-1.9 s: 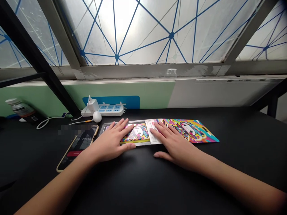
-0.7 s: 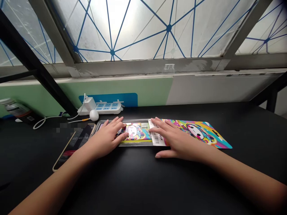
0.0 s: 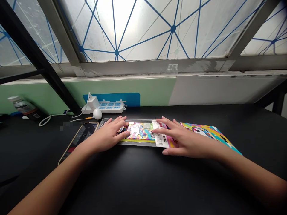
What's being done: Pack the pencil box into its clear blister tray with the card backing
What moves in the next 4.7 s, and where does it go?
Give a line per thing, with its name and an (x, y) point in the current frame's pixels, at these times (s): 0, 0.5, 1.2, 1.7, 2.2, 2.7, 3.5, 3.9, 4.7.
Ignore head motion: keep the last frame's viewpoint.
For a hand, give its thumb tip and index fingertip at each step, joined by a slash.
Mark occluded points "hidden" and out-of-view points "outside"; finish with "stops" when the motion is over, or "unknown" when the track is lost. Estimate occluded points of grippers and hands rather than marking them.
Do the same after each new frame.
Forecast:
colorful cartoon pencil box: (135, 131) (135, 131) (138, 128) (142, 127) (142, 127) (142, 127) (139, 128) (138, 127) (150, 160)
clear plastic blister tray: (139, 134) (139, 134) (141, 130) (140, 128) stops
printed card backing: (194, 135) (196, 134) (147, 169) (147, 158) (142, 154) (139, 149) stops
left hand: (130, 133)/(130, 127) (130, 132)/(129, 128) (127, 124)/(131, 121) (130, 133)/(132, 123) (133, 138)/(132, 122) unknown
right hand: (164, 153)/(152, 133) (179, 148)/(164, 125) outside/(107, 172) (117, 197)/(115, 165) (120, 190)/(114, 161) (130, 148)/(133, 153) (151, 136)/(152, 122) (157, 129)/(158, 128) (173, 176)/(172, 159)

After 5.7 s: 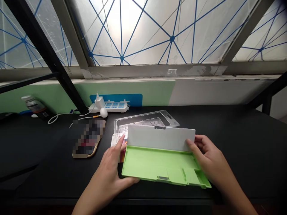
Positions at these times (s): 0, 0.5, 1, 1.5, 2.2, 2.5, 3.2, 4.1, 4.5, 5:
colorful cartoon pencil box: (162, 160) (163, 159) (159, 155) (155, 151) (146, 148) (147, 147) (146, 146) (150, 151) (149, 147) (147, 123)
left hand: (130, 172)/(122, 135) (130, 158)/(125, 143) (129, 155)/(128, 152) (129, 153)/(122, 137) (129, 161)/(115, 133) (129, 159)/(115, 132) (125, 152)/(119, 134) (115, 156)/(116, 140) (120, 160)/(114, 137) (127, 135)/(115, 113)
right hand: (187, 140)/(186, 140) (204, 148)/(185, 146) (183, 151)/(181, 145) (177, 143)/(177, 135) (143, 139)/(141, 138) (145, 138)/(141, 137) (147, 137)/(139, 133) (181, 160)/(175, 137) (180, 154)/(176, 135) (178, 130)/(174, 115)

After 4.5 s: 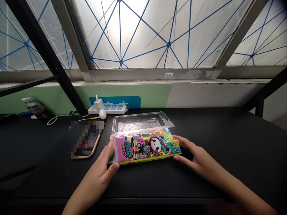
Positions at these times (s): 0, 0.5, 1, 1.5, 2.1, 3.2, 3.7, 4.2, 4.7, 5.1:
colorful cartoon pencil box: (146, 148) (145, 124) (141, 121) (141, 122) (137, 120) (134, 120) (137, 131) (139, 133) stops
clear plastic blister tray: (141, 123) (141, 123) (141, 123) (141, 123) (139, 119) (137, 121) (138, 132) (141, 134) stops
printed card backing: (144, 133) (144, 133) (144, 133) (144, 133) (143, 140) (155, 152) (173, 134) (173, 136) (187, 134) (185, 134)
left hand: (118, 160)/(113, 138) (125, 136)/(114, 115) (127, 127)/(122, 115) (127, 128)/(123, 117) (122, 129)/(130, 120) (132, 134)/(131, 122) (131, 131)/(132, 125) (132, 135)/(137, 128) stops
right hand: (176, 155)/(172, 136) (174, 132)/(170, 117) (163, 124)/(160, 116) (161, 130)/(156, 123) (155, 168)/(143, 144) (158, 141)/(165, 142) (172, 122)/(175, 127) (166, 124)/(167, 127) (175, 124)/(176, 126) (170, 126)/(171, 128)

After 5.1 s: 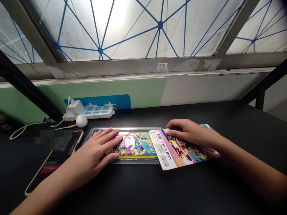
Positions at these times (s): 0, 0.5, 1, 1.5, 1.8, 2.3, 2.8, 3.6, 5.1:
colorful cartoon pencil box: (126, 145) (126, 145) (126, 145) (130, 149) (132, 151) (126, 152) hidden hidden hidden
clear plastic blister tray: (130, 147) (130, 147) (130, 147) (134, 151) (136, 154) (129, 154) hidden hidden hidden
printed card backing: (187, 146) (192, 141) (194, 140) (186, 149) (184, 151) (185, 150) (137, 151) (140, 150) (143, 155)
left hand: (115, 153)/(123, 137) (115, 154)/(123, 137) (116, 156)/(123, 137) (124, 172)/(128, 140) (116, 154)/(124, 139) (77, 124)/(100, 121) (67, 123)/(93, 123) (93, 131)/(100, 120) (105, 136)/(111, 129)
right hand: (166, 133)/(167, 134) (171, 128)/(174, 130) (174, 127)/(177, 129) (162, 132)/(165, 134) (163, 133)/(165, 136) (165, 144)/(163, 133) (109, 146)/(116, 136) (139, 174)/(132, 155) (148, 142)/(150, 132)

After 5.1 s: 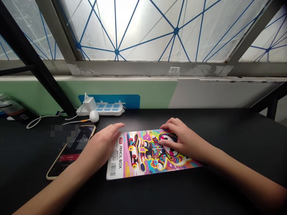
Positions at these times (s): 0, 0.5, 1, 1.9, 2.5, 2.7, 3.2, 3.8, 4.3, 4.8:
colorful cartoon pencil box: hidden hidden (151, 125) (143, 144) (144, 144) (145, 141) (142, 143) (142, 146) hidden hidden
clear plastic blister tray: hidden hidden (153, 125) (146, 145) (146, 145) (147, 141) (144, 141) (144, 148) hidden hidden
printed card backing: (153, 152) (158, 138) (159, 133) (148, 151) (148, 152) (149, 136) (148, 127) (153, 136) (147, 140) (150, 140)
left hand: (120, 131)/(124, 126) (121, 131)/(121, 117) (119, 128)/(118, 124) (130, 158)/(134, 136) (125, 154)/(138, 133) (129, 151)/(139, 133) (126, 148)/(126, 123) (128, 149)/(125, 142) (130, 158)/(135, 142) (123, 136)/(121, 118)
right hand: (160, 140)/(161, 131) (170, 126)/(178, 127) (172, 130)/(179, 131) (158, 155)/(150, 147) (158, 156)/(155, 130) (160, 151)/(157, 127) (157, 160)/(158, 130) (163, 148)/(158, 141) (156, 154)/(151, 146) (154, 162)/(146, 145)

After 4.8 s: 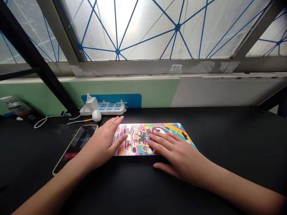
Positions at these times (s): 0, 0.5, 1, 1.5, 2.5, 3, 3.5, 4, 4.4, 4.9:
colorful cartoon pencil box: hidden hidden hidden (131, 139) (133, 136) (128, 127) (140, 124) stops
clear plastic blister tray: hidden hidden hidden (125, 143) (135, 138) (132, 128) (144, 125) stops
printed card backing: (152, 139) (157, 138) (165, 138) (180, 136) (188, 136) (216, 142) (163, 166) (151, 154) stops
left hand: (124, 135)/(122, 118) (120, 132)/(120, 121) (125, 133)/(123, 123) (121, 132)/(122, 125) (145, 145)/(144, 128) (136, 133)/(136, 120) (148, 127)/(147, 118) (149, 129)/(149, 119) (148, 128)/(148, 118) (149, 129)/(146, 117)
right hand: (156, 161)/(147, 144) (158, 162)/(154, 143) (134, 171)/(128, 141) (152, 164)/(143, 138) (165, 151)/(157, 137) (189, 145)/(175, 136) outside/(123, 189) (124, 177)/(118, 166) (127, 166)/(129, 170) (154, 125)/(156, 118)

